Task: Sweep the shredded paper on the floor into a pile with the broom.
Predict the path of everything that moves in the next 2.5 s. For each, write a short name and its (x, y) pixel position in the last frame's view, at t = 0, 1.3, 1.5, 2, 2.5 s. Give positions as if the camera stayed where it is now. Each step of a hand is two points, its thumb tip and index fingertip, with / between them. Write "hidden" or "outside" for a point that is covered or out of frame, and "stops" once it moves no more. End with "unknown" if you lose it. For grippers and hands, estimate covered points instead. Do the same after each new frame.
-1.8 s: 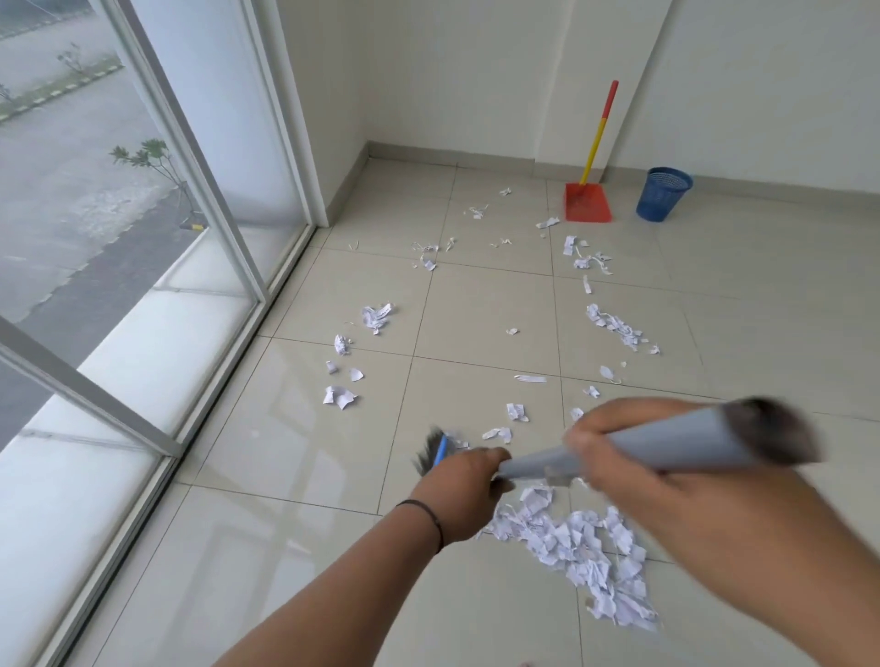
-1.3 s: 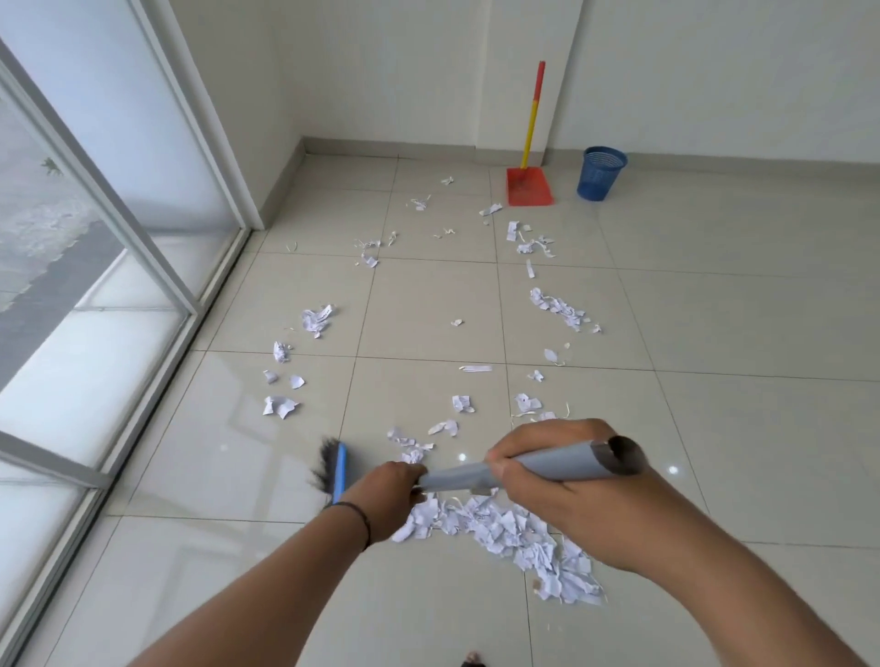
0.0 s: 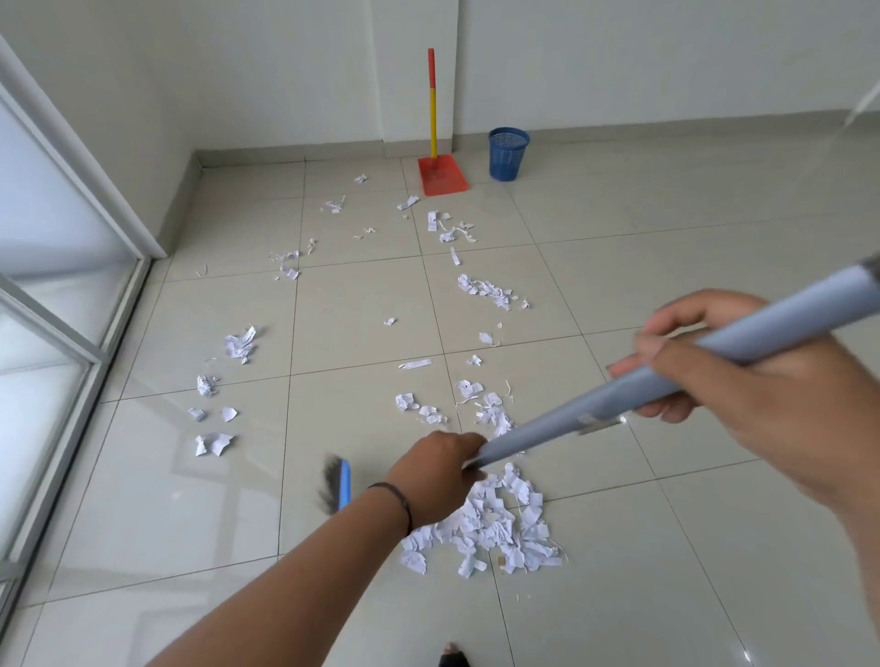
broom with grey handle and blue head: (495, 450) (144, 366) (72, 366) (70, 298) (69, 342)
left hand: (483, 461)/(478, 460) (170, 387)/(182, 387) (104, 391)/(117, 391) (123, 330)/(124, 332) (105, 365)/(129, 354)
right hand: (650, 342)/(636, 339) (138, 324)/(123, 324) (13, 336)/(11, 346) (27, 227)/outside outside/(6, 332)

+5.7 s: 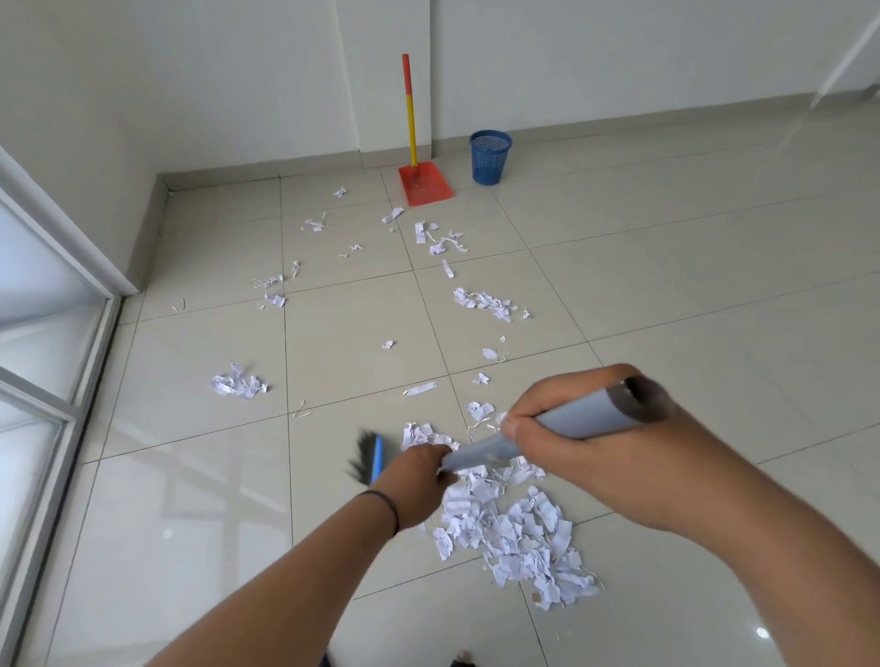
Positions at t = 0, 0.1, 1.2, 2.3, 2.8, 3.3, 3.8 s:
broom with grey handle and blue head: (461, 458) (489, 459) (387, 364) (99, 259) (144, 238) (244, 216) (328, 165)
left hand: (454, 470)/(451, 468) (482, 470)/(481, 466) (408, 385)/(407, 379) (145, 294)/(160, 291) (204, 288)/(211, 291) (266, 267)/(270, 270) (354, 222)/(354, 224)
right hand: (517, 420)/(513, 433) (535, 431)/(519, 428) (447, 251)/(447, 287) (44, 199)/(21, 181) (28, 131)/(46, 146) (216, 117)/(229, 135) (306, 34)/(317, 60)

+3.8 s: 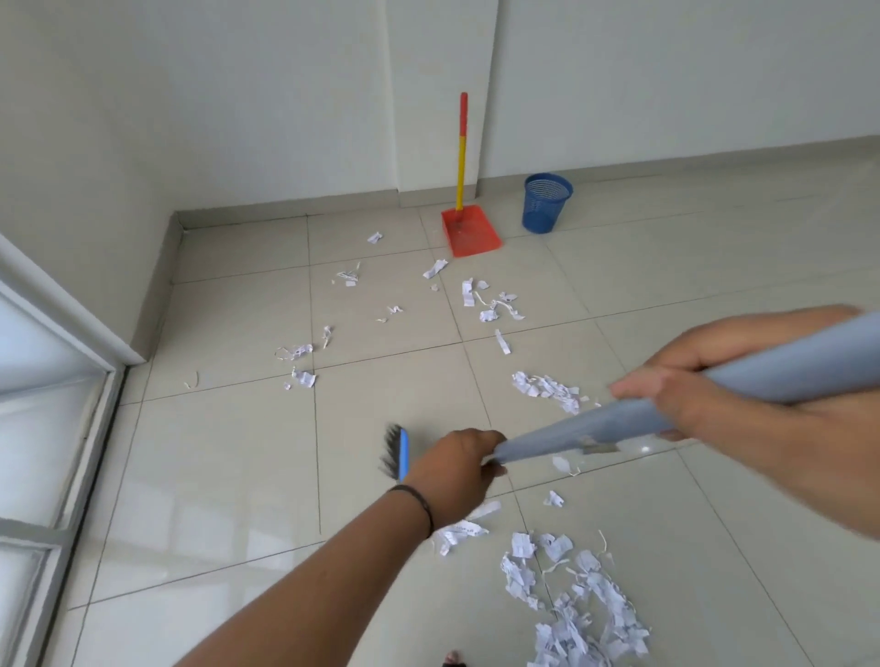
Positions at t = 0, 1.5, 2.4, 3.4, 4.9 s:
broom with grey handle and blue head: (512, 450) (91, 288) (121, 247) (226, 270) (281, 291)
left hand: (499, 458)/(496, 456) (114, 319)/(135, 299) (161, 280)/(173, 257) (245, 299)/(263, 276) (271, 296)/(293, 268)
right hand: (637, 380)/(601, 377) (51, 253)/(47, 252) (68, 212)/(74, 211) (180, 236)/(186, 246) unknown

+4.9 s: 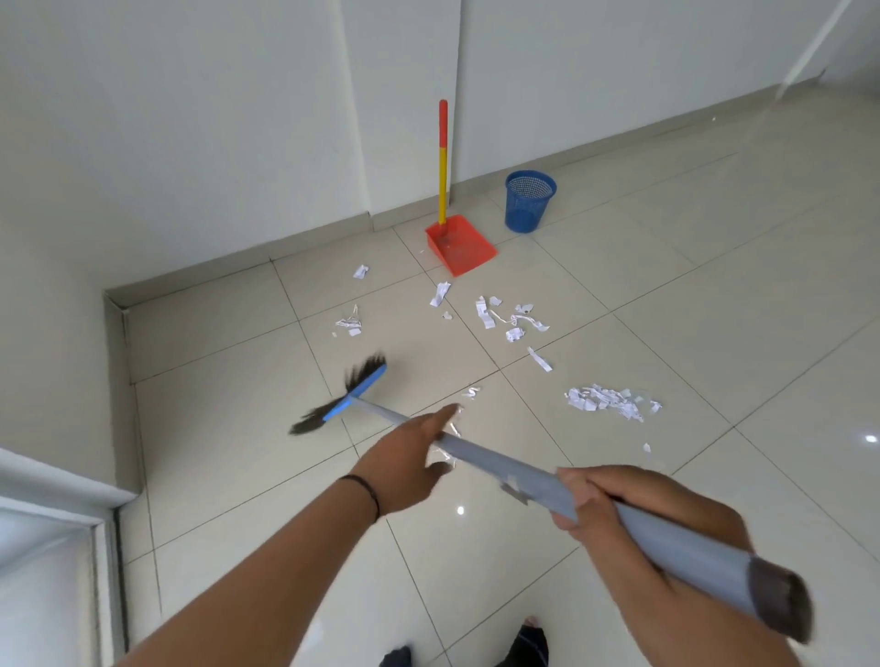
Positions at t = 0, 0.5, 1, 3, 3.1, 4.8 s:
broom with grey handle and blue head: (457, 447) (479, 498) (525, 471) outside outside (395, 244)
left hand: (448, 458)/(457, 408) (462, 496)/(466, 499) (494, 464)/(510, 420) (875, 551)/(870, 555) outside (380, 274)/(389, 251)

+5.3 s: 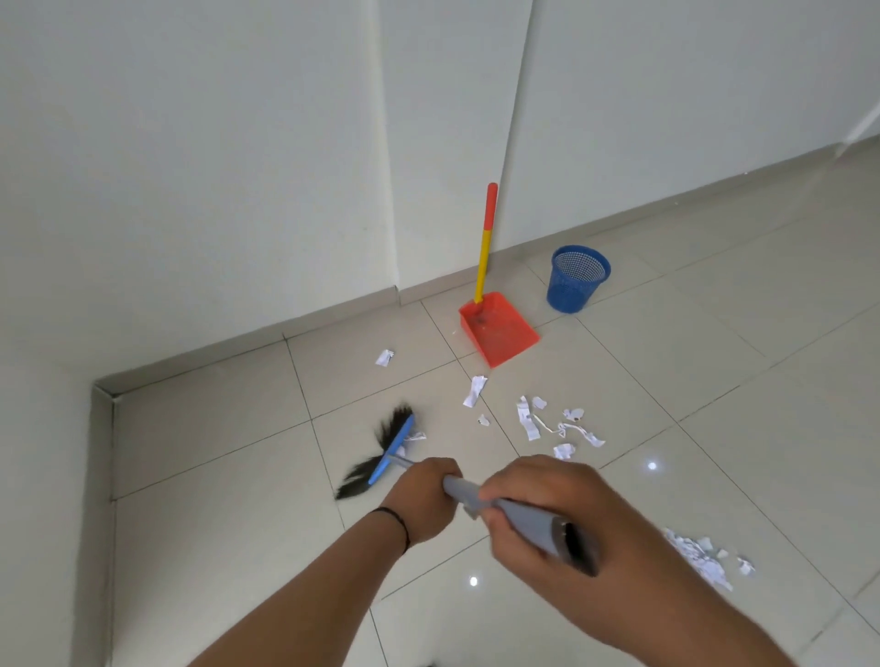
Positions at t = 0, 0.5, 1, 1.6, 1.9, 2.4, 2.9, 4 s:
broom with grey handle and blue head: (459, 490) (411, 412) (452, 404) (450, 343) (452, 313) (405, 317) (461, 309) (494, 339)
left hand: (443, 489)/(454, 488) (405, 414)/(408, 368) (448, 416)/(454, 409) (438, 362)/(440, 340) (440, 344)/(447, 350) (404, 339)/(416, 327) (456, 330)/(465, 333) (486, 342)/(496, 341)
right hand: (482, 513)/(490, 518) (467, 433)/(470, 414) (456, 405)/(460, 392) (474, 331)/(481, 337) (476, 276)/(476, 273) (404, 298)/(407, 278) (496, 302)/(469, 309) (338, 354)/(345, 359)

